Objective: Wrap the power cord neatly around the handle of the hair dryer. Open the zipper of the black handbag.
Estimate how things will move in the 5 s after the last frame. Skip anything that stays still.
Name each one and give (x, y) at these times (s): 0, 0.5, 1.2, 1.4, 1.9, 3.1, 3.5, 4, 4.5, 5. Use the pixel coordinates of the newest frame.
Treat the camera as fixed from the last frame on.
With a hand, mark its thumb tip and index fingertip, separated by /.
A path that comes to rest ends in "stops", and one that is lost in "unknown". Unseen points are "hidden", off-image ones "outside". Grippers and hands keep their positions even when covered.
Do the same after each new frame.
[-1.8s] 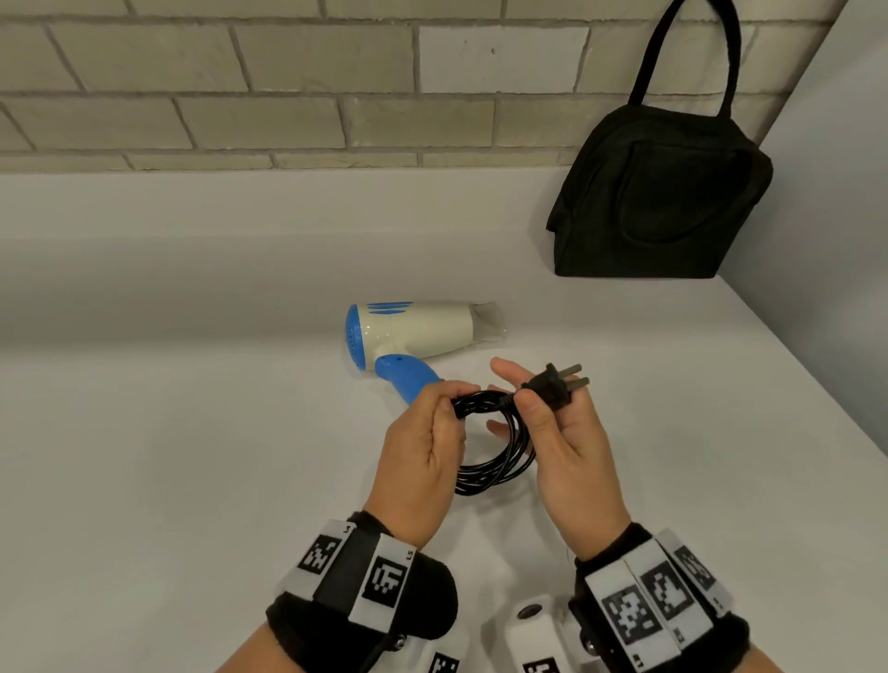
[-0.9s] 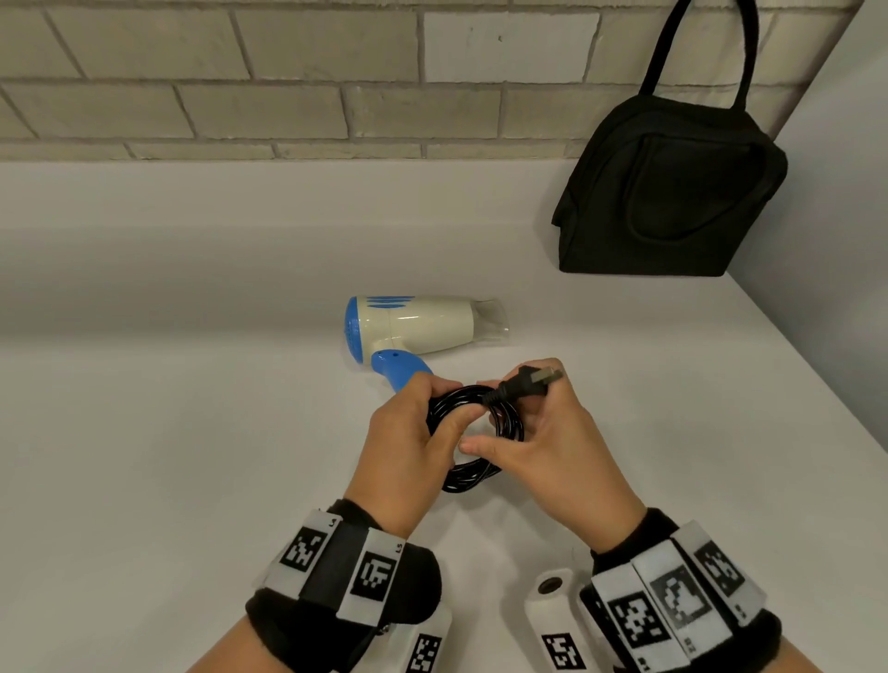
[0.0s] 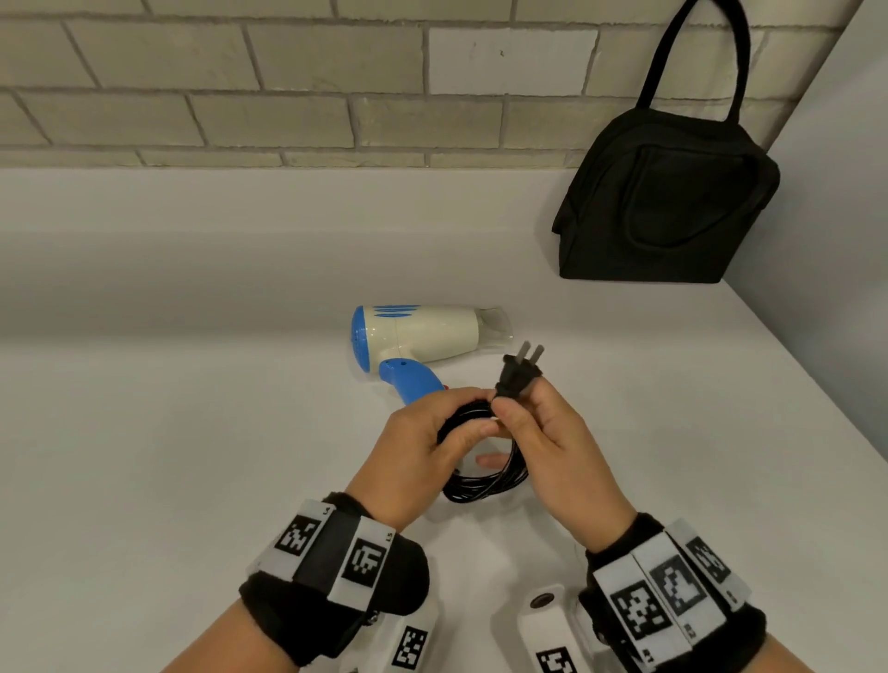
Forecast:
blue and cream hair dryer with black cord: (407, 372) (411, 374) (407, 380) (403, 377) (396, 374) (424, 343) stops
black zippered handbag: (662, 200) (662, 200) (662, 200) (662, 200) (662, 200) (655, 198) (674, 320) (755, 359) (698, 387) (700, 380)
left hand: (498, 419)/(513, 394) (481, 427)/(502, 406) (448, 457)/(469, 436) (440, 449)/(454, 435) (439, 443)/(401, 407) (387, 428)/(370, 370) (569, 379)/(539, 290) (612, 402)/(630, 314) (625, 395)/(650, 315) (575, 390)/(652, 331)
right hand: (492, 396)/(478, 389) (503, 396)/(484, 396) (500, 403)/(490, 417) (474, 415)/(478, 404) (465, 425)/(478, 404) (683, 174)/(674, 154) (676, 345)/(648, 320) (731, 350)/(690, 296) (784, 425)/(765, 426) (826, 393)/(762, 403)

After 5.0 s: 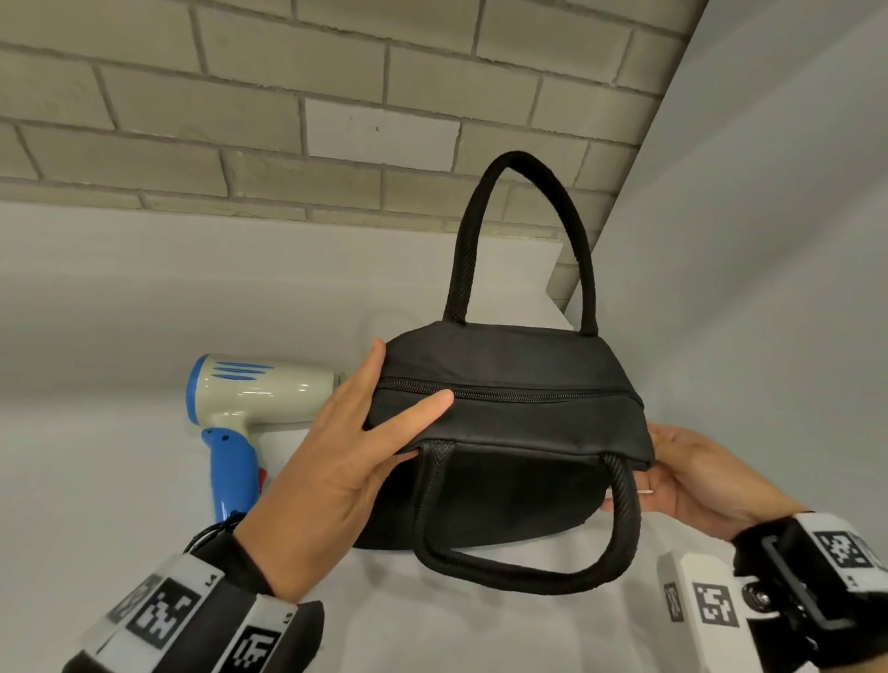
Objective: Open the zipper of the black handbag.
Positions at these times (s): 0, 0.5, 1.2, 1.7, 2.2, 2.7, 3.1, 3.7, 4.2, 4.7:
black zippered handbag: (497, 441) (491, 436) (529, 460) (537, 468) (543, 424) (522, 426) (529, 418) (502, 430) (488, 423) (490, 435)
left hand: (408, 451)/(461, 396) (541, 293)/(591, 282) (650, 380)/(638, 371) (646, 360)/(645, 359) (578, 308)/(572, 321) (533, 306)/(529, 310) (405, 365)/(407, 368) (402, 396)/(408, 382) (372, 430)/(378, 440) (461, 320)/(526, 307)
right hand: (618, 441)/(589, 448) (638, 382)/(629, 409) (648, 351)/(658, 378) (620, 398)/(607, 392) (656, 385)/(667, 405) (533, 343)/(538, 353) (573, 336)/(567, 349) (442, 398)/(462, 363) (469, 382)/(491, 398) (540, 479)/(540, 464)

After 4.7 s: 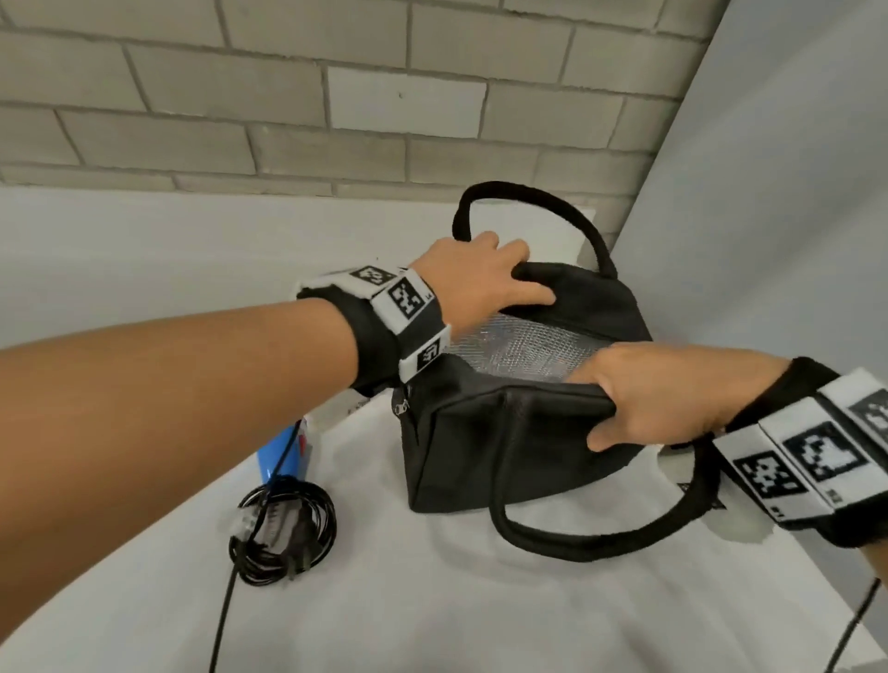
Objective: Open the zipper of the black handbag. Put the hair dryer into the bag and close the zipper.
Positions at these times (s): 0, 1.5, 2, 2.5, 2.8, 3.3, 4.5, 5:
blue and cream hair dryer with black cord: (282, 447) (282, 447) (282, 447) (282, 447) (254, 411) (207, 415) (137, 393) (125, 387)
black zippered handbag: (524, 402) (533, 386) (487, 397) stops
left hand: (492, 288)/(561, 273) (517, 204)/(534, 192) (425, 221)/(440, 196) (269, 427)/(247, 462) (301, 398)/(277, 422) (283, 408)/(289, 409) (221, 547)/(251, 449) (218, 536)/(257, 449)
right hand: (576, 446)/(577, 430) (637, 387)/(626, 344) unknown

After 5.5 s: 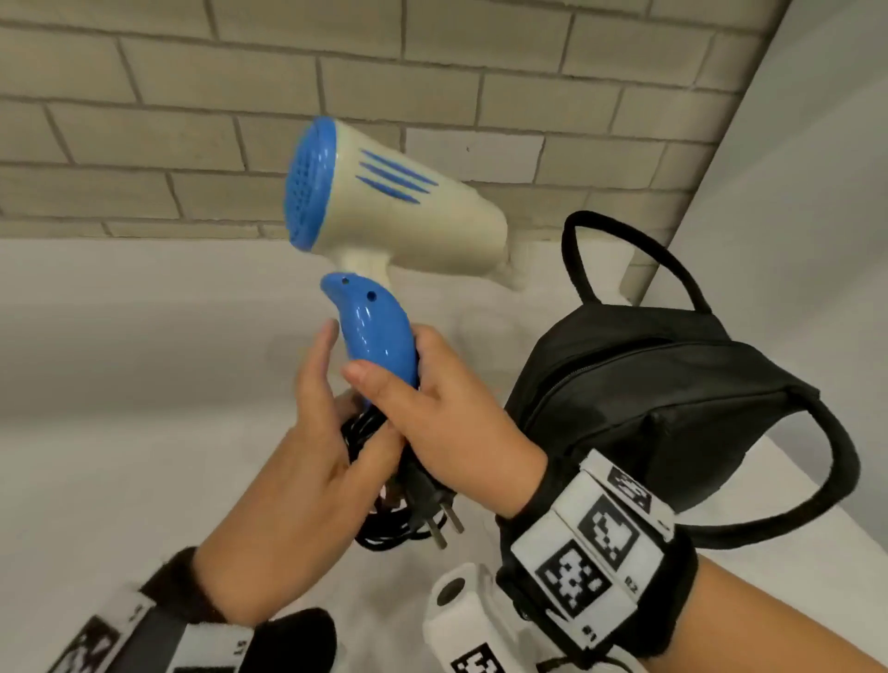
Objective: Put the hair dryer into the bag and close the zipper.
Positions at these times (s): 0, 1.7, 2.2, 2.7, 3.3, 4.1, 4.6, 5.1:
blue and cream hair dryer with black cord: (369, 298) (565, 350) (557, 360) (548, 371) (548, 371) (473, 343) (466, 344) hidden
black zippered handbag: (645, 413) (617, 431) (592, 439) (567, 447) (543, 417) (523, 412) (520, 406) (509, 386)
left hand: (423, 394)/(364, 300) (592, 470)/(549, 414) unknown
right hand: (345, 358)/(361, 328) (584, 405)/(552, 371) unknown

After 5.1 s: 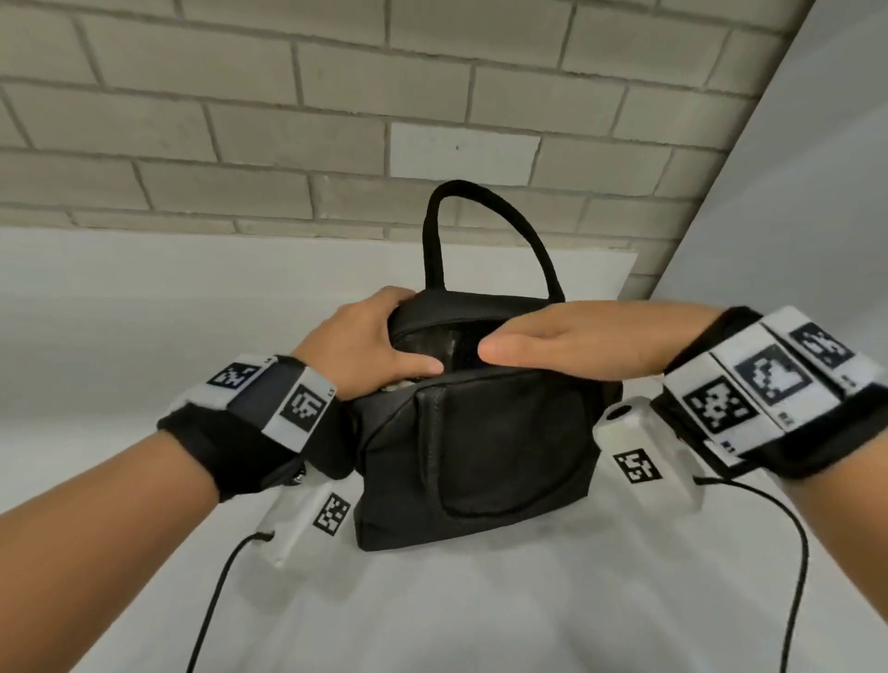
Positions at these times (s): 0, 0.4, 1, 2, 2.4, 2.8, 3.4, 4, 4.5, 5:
black zippered handbag: (475, 419) (493, 413) (481, 415) (479, 412) (467, 416) (469, 407) (472, 410) (482, 415) (468, 417) (465, 414)
left hand: (444, 359)/(422, 286) (427, 345)/(413, 311) (349, 408)/(355, 405) (353, 440)/(358, 455) (325, 373)/(329, 386) (344, 346)/(342, 371) (348, 381)/(359, 370) (366, 396)/(372, 384) (354, 387)/(353, 386) (326, 390)/(325, 386)
right hand: (478, 338)/(456, 360) (581, 408)/(587, 366) (609, 374)/(580, 368) (588, 327)/(569, 253) (359, 393)/(359, 356) (315, 363)/(343, 340) (344, 335)/(364, 352) (345, 334)/(364, 356) (435, 297)/(452, 326) (594, 321)/(600, 335)

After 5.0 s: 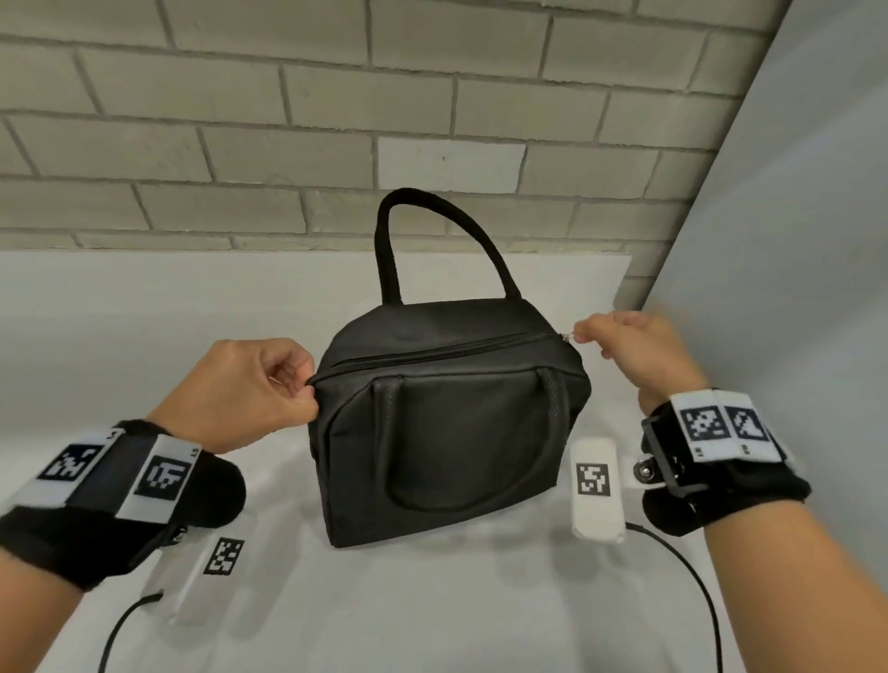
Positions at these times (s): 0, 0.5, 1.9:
left hand: (309, 399)/(306, 395) (530, 410)/(572, 386) (352, 448)/(362, 392)
right hand: (574, 324)/(579, 338) (569, 321)/(575, 334) (481, 223)/(509, 164)

